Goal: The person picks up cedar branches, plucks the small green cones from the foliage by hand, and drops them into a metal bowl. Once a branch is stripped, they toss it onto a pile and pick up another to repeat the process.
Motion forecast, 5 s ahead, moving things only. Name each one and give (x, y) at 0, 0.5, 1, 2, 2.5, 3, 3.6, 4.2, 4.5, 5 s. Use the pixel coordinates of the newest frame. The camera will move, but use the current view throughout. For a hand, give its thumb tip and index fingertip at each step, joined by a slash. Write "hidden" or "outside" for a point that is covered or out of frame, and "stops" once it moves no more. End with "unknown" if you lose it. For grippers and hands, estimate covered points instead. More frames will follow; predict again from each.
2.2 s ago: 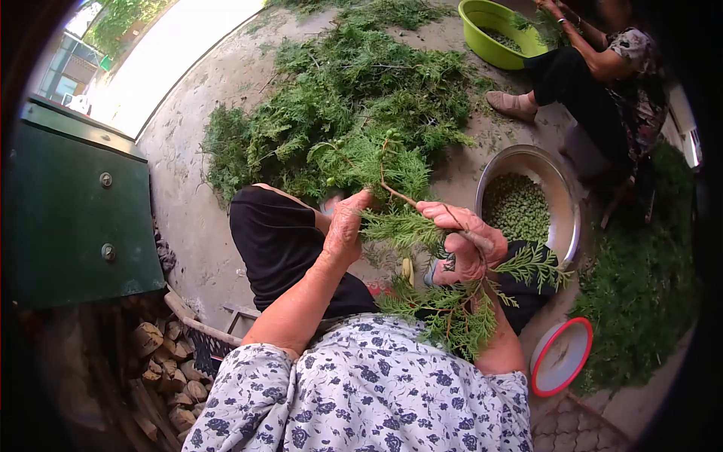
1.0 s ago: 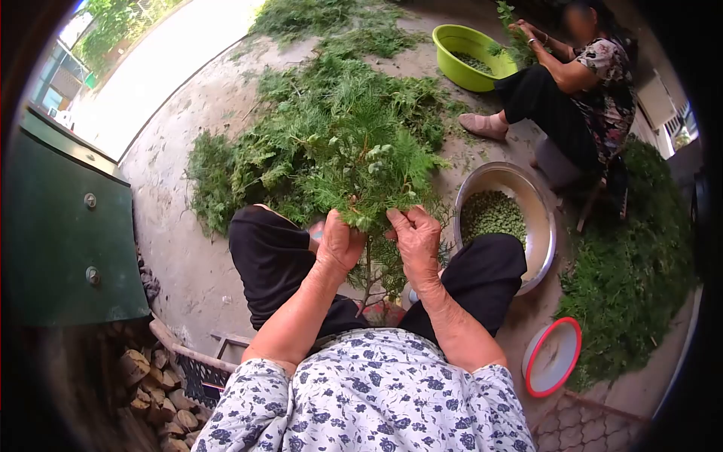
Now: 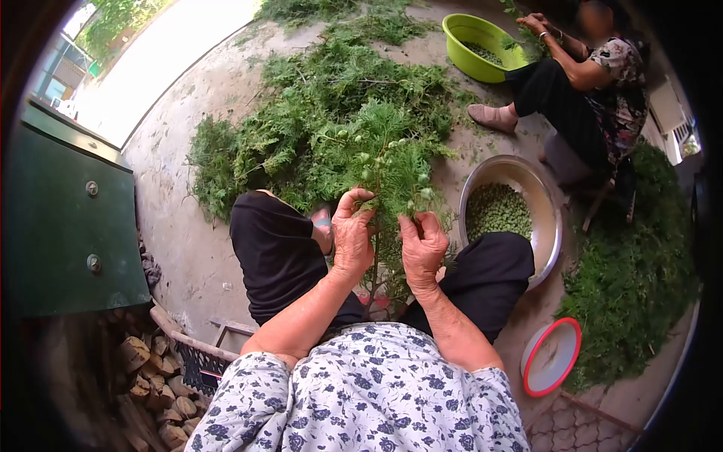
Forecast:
cedar branch with green cones: (386, 194) (391, 201) (395, 195) (408, 199) (415, 198) (417, 201) (419, 202) (411, 199) stops
handful of small green cones: hidden hidden hidden (441, 214) (435, 223) (449, 228) hidden hidden hidden hidden
left hand: (372, 206)/(368, 189) (396, 215)/(391, 197) (402, 207)/(405, 199) (423, 215)/(420, 213) (421, 219)/(422, 223) (417, 210)/(415, 227) (424, 221)/(414, 234) (421, 222)/(416, 229) (427, 224)/(425, 226) (432, 229)/(421, 229)
right hand: (405, 219)/(408, 214) (403, 219)/(406, 211) (411, 215)/(415, 208) (418, 205)/(428, 191) (444, 198)/(437, 195) (453, 197)/(448, 192) (436, 202)/(443, 200) (478, 193)/(472, 197) (420, 206)/(422, 203) (432, 197)/(428, 196)

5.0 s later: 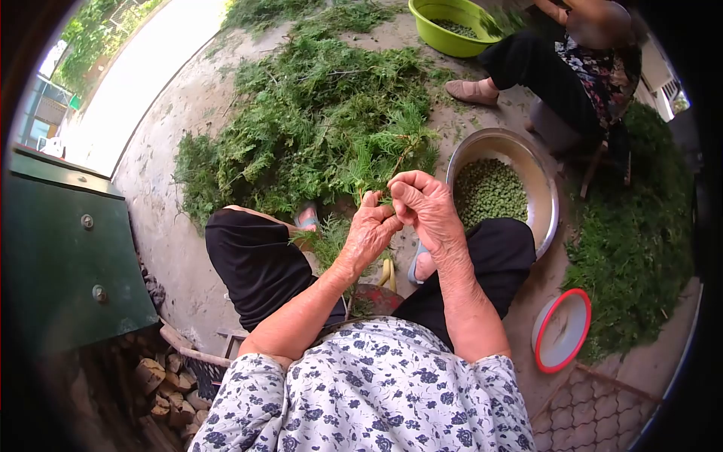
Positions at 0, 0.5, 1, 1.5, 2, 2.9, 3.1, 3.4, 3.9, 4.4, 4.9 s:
handful of small green cones: hidden hidden (433, 200) hidden hidden (485, 186) (520, 196) (541, 210) hidden hidden hidden
left hand: (407, 218)/(397, 219) (411, 225)/(393, 227) (402, 212)/(390, 216) (402, 214)/(400, 214) (421, 218)/(404, 222) (381, 196)/(382, 207) (336, 175)/(340, 185) (329, 176)/(335, 183) (358, 184)/(360, 190) (349, 191)/(349, 192) (352, 198)/(357, 191)
right hand: (398, 186)/(395, 185) (401, 190)/(407, 178) (434, 168)/(429, 170) (386, 189)/(388, 176) (437, 163)/(430, 166) (493, 165)/(486, 163) (533, 178)/(525, 181) (560, 195)/(551, 186) (391, 202)/(402, 205) (379, 213)/(378, 221) (420, 163)/(417, 152)

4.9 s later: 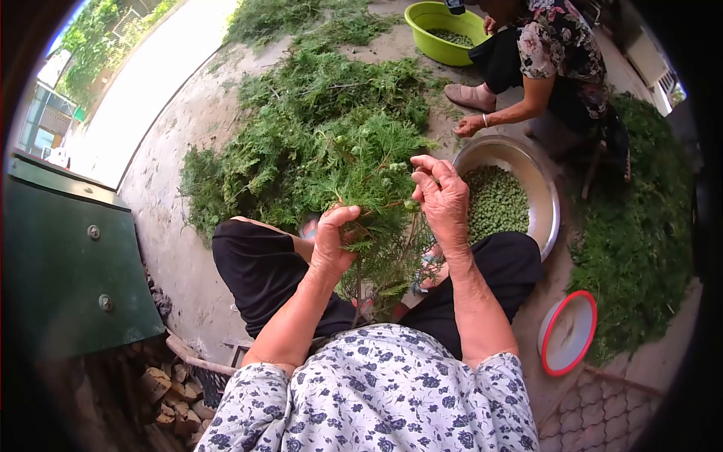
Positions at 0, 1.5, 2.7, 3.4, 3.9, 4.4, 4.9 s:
cedar branch with green cones: (373, 198) (382, 98) (307, 77) (325, 76) stops
left hand: (353, 208)/(357, 201) (365, 119)/(369, 105) (296, 92)/(299, 85) (313, 87)/(319, 79) (304, 88)/(309, 80) (305, 88)/(310, 81) (313, 90)/(316, 83)
right hand: (416, 172)/(413, 161) (442, 57)/(439, 62) (352, 53)/(352, 53) (361, 56)/(359, 61) (343, 62)/(342, 57) (332, 72)/(336, 66) (341, 61)/(342, 65)

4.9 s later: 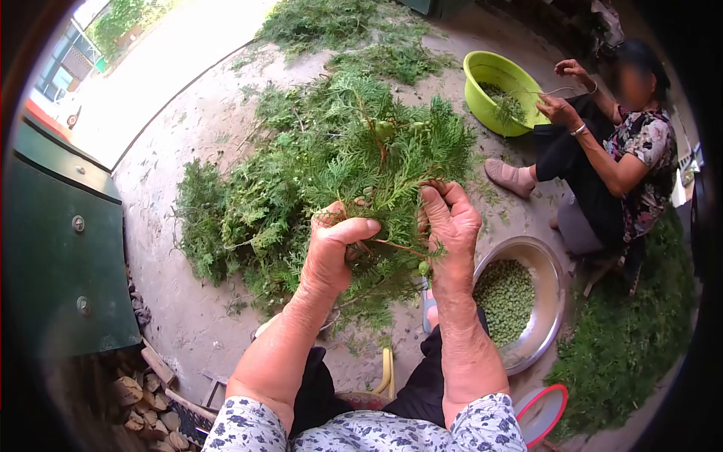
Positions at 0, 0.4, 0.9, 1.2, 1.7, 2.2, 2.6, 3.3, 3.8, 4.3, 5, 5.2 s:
cedar branch with green cones: (390, 198) (398, 203) (385, 206) (384, 204) (385, 203) (378, 196) (383, 201) (368, 210) (371, 205) (378, 207) (401, 212) (407, 217)
handful of small green cones: hidden hidden (457, 212) (439, 235) hidden hidden hidden (535, 260) hidden hidden hidden hidden
left hand: (372, 223)/(375, 202) (385, 233)/(389, 213) (355, 228)/(366, 209) (356, 226)/(375, 201) (353, 223)/(364, 204) (348, 220)/(363, 196) (354, 220)/(364, 199) (321, 205)/(323, 203) (326, 207)/(332, 205) (350, 211)/(353, 209) (393, 221)/(387, 215) (407, 229)/(396, 212)
right hand: (423, 189)/(420, 188) (440, 189)/(433, 189) (468, 180)/(459, 182) (425, 194)/(416, 187) (447, 183)/(441, 183) (428, 192)/(422, 187) (420, 191)/(420, 198) (546, 252)/(544, 250) (553, 226)/(548, 220) (443, 227)/(439, 207) (423, 228)/(428, 215) (419, 225)/(421, 216)

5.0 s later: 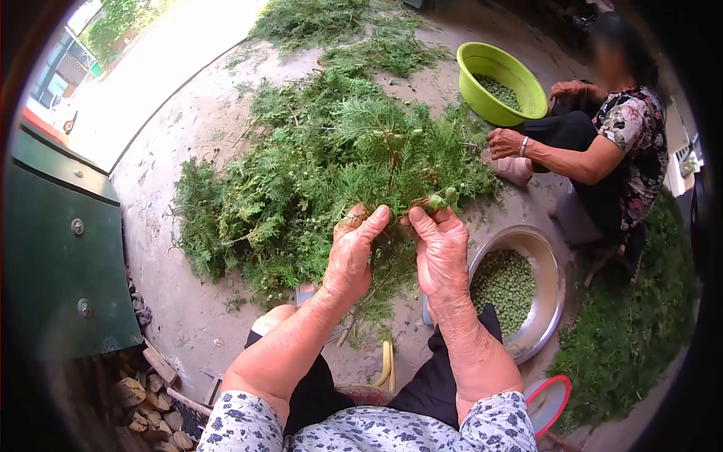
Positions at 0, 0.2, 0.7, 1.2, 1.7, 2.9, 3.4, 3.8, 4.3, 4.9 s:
cedar branch with green cones: (393, 198) (399, 202) (394, 209) (379, 203) (378, 202) (375, 197) (381, 198) (375, 197) (377, 200) (377, 214)
handful of small green cones: hidden hidden hidden hidden hidden hidden (401, 205) (415, 204) (442, 202) (470, 199)
left hand: (384, 206)/(380, 202) (398, 213)/(388, 198) (394, 215)/(395, 206) (373, 199)/(375, 195) (373, 199)/(375, 190) (382, 209)/(382, 197) (387, 211)/(387, 205) (385, 208)/(384, 199) (390, 215)/(388, 211) (361, 193)/(358, 185)
right hand: (415, 213)/(420, 199) (411, 210)/(412, 201) (397, 223)/(405, 228) (403, 211)/(408, 207) (406, 213)/(411, 199) (393, 213)/(394, 199) (399, 205)/(401, 197) (424, 197)/(411, 196) (384, 217)/(387, 198) (482, 189)/(474, 183)

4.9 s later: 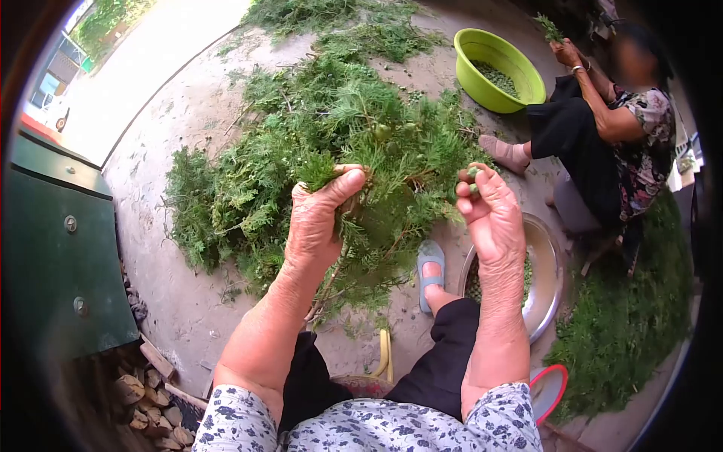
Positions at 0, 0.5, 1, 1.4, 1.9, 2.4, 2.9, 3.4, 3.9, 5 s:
cedar branch with green cones: (375, 198) (357, 185) (361, 176) (354, 176) (378, 165) (361, 172) (349, 172) (358, 180) (357, 177) (358, 174)
left hand: (358, 176)/(354, 167) (294, 153)/(304, 153) (296, 157)/(311, 157) (284, 156)/(299, 159) (366, 191)/(346, 192) (370, 196)/(350, 184) (358, 188)/(350, 179) (367, 194)/(365, 182) (361, 189)/(357, 183) (357, 193)/(353, 182)
right hand: (484, 173)/(476, 167) (538, 231)/(539, 232) (345, 253)/(366, 216) (341, 239)/(340, 233) (378, 216)/(394, 211) (367, 231)/(379, 200) (403, 190)/(403, 180) (375, 195)/(381, 178) (419, 164)/(409, 163) (398, 189)/(393, 181)

